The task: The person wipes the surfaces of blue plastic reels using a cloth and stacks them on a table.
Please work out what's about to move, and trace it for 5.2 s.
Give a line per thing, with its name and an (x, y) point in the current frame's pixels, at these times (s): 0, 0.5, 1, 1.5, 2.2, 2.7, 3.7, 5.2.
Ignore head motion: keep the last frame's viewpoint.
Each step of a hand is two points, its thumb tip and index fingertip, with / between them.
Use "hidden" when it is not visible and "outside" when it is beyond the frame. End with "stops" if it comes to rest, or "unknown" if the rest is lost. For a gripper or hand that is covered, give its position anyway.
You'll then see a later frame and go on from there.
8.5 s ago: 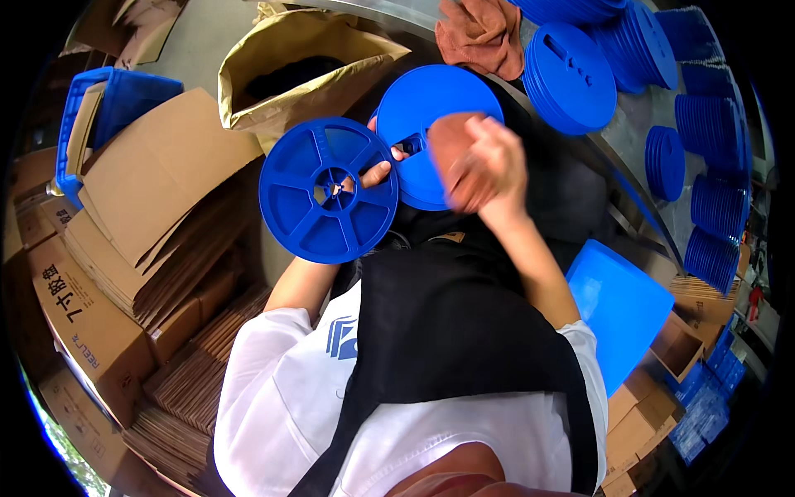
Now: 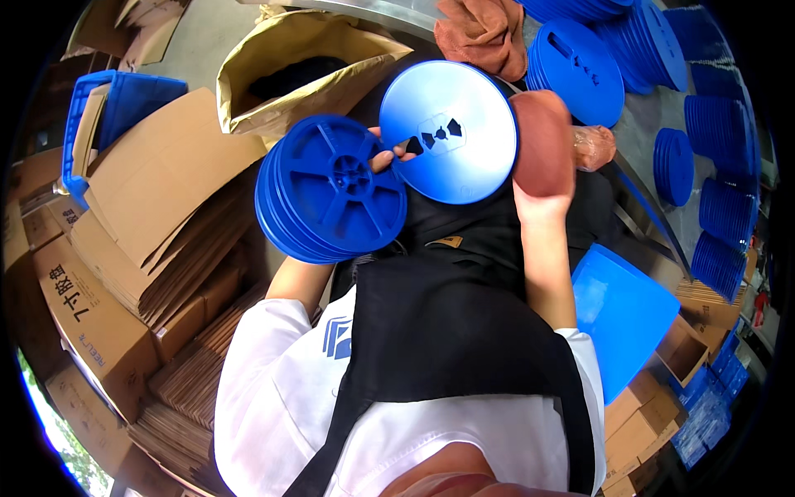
reddish-brown cloth wiping pad: (555, 143) (376, 213) (560, 203) (647, 198) (649, 153) stops
batch of blue plastic reels: (388, 162) (367, 146) (352, 143) (377, 126) (511, 63) (569, 68) (626, 101) (607, 95)
right hand: (547, 140)/(530, 114) (370, 194)/(381, 164) (544, 214)/(538, 181) (638, 186)/(641, 174) (596, 165)/(628, 154) (619, 126)/(618, 96) (694, 171)/(687, 122) (631, 137)/(686, 124)

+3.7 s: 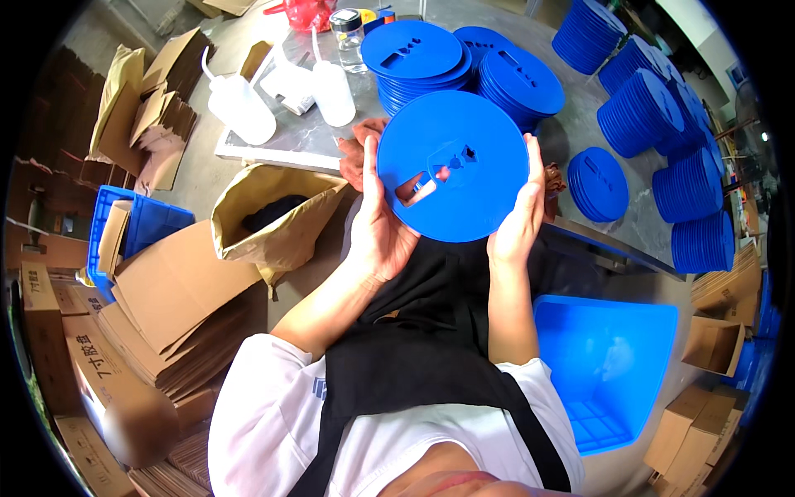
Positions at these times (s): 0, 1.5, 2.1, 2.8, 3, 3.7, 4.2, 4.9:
batch of blue plastic reels: (452, 165) (436, 173) (443, 181) (446, 166) (453, 155) (449, 168) (534, 257) (458, 278)
short stack of blue reels: (469, 159) (469, 159) (469, 159) (469, 159) (469, 159) (523, 187) (566, 214) (480, 261)
left hand: (362, 173)/(371, 137) (359, 193)/(402, 173) (371, 194)/(405, 172) (372, 154)/(388, 143) (388, 136)/(392, 136) (384, 130)/(402, 130) (439, 172)/(459, 160) (410, 212)/(423, 216)
right hand: (548, 179)/(538, 140) (466, 191)/(509, 147) (484, 185)/(518, 146) (502, 241)/(516, 186) (502, 218)/(512, 176) (509, 191)/(498, 167) (572, 319)/(587, 265) (471, 322)/(506, 296)

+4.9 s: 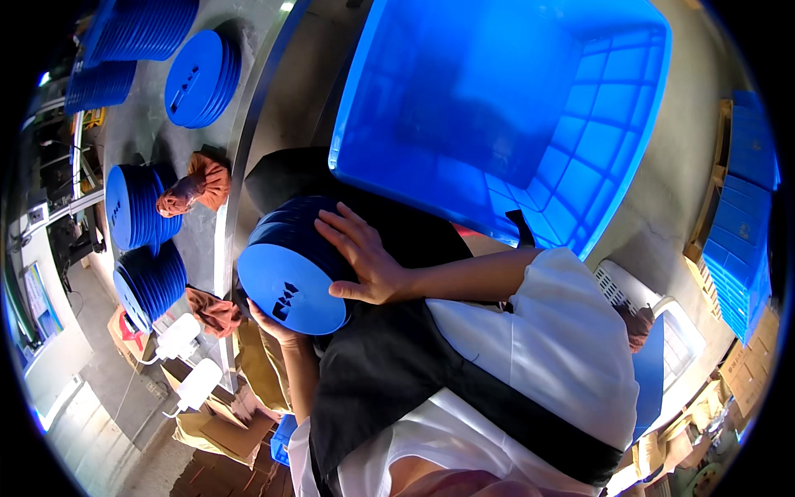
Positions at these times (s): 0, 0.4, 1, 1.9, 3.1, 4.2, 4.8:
reddish-brown cloth wiping pad: (196, 185) (196, 185) (196, 185) (223, 162) hidden outside outside
batch of blue plastic reels: (293, 281) (299, 265) (206, 279) (182, 296) stops
short stack of blue reels: (298, 224) (285, 199) (241, 223) (191, 256) stops
small stack of blue reels: (201, 78) (201, 78) (201, 78) (201, 78) hidden (120, 15) outside
tall stack of blue reels: (143, 27) (143, 27) (143, 27) (143, 27) (143, 27) (167, 21) (208, 18)
left hand: (246, 298)/(260, 269) (246, 295)/(262, 269) (195, 322)/(198, 291) (214, 340)/(196, 334) (81, 51)/(99, 44) (131, 63)/(154, 45) (159, 43)/(192, 26)
right hand: (329, 294)/(321, 223) (341, 276)/(326, 192) (202, 233)/(191, 217) (232, 177)/(217, 144) unknown

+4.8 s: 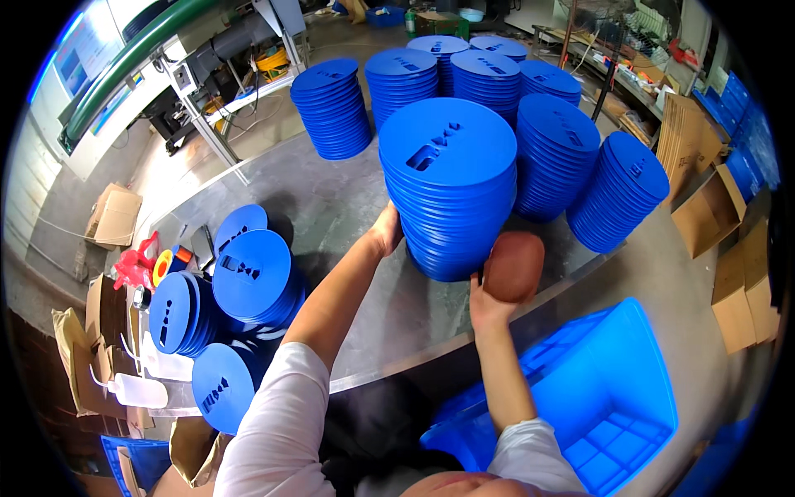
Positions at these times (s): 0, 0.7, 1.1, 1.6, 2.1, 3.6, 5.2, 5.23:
reddish-brown cloth wiping pad: (513, 266) (594, 182) (576, 166) (432, 426) (301, 496) (289, 474) (231, 479) (237, 490)
small stack of blue reels: (447, 154) (482, 182) (482, 173) (288, 427) (230, 486) (232, 480) (248, 469) (246, 468)
tall stack of blue reels: (448, 230) (469, 253) stops
left hand: (402, 186)/(424, 198) (405, 145)/(410, 160) (446, 170)/(448, 165) (271, 460)/(250, 390) outside/(226, 472) (233, 491)/(227, 466) (251, 492)/(238, 471) (247, 494)/(239, 474)
right hand: (530, 274)/(512, 252) (610, 204)/(598, 177) (595, 174)/(566, 155) (441, 447)/(434, 392) outside/(277, 466) (280, 487)/(271, 449) (244, 481)/(219, 472) (250, 489)/(223, 481)

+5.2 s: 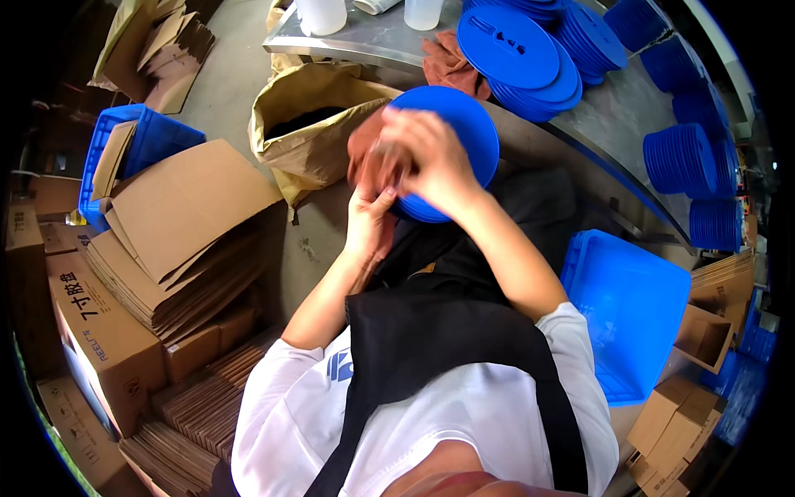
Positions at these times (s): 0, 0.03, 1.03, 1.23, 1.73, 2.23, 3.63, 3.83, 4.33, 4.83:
reddish-brown cloth wiping pad: (378, 155) (371, 176) (429, 201) (322, 258) (508, 154) (482, 126) (319, 256) (351, 157) (449, 275) (542, 182)
small stack of blue reels: (445, 149) (442, 147) (400, 166) (408, 164) (384, 185) (387, 189) (400, 172) (383, 190) (383, 186) (402, 184)
left hand: (387, 188)/(375, 156) (375, 189)/(371, 160) (412, 174)/(391, 141) (405, 177)/(388, 141) (394, 187)/(376, 151) (400, 193)/(383, 156) (392, 175)/(381, 145) (392, 174)/(381, 144) (396, 175)/(387, 142) (407, 176)/(380, 143)
right hand: (404, 165)/(397, 130) (401, 181)/(390, 145) (421, 203)/(433, 184) (341, 236)/(328, 215) (485, 159)/(499, 139) (471, 136)/(483, 118) (337, 232)/(320, 214) (364, 171)/(354, 138) (465, 303)/(413, 256) (560, 170)/(528, 146)

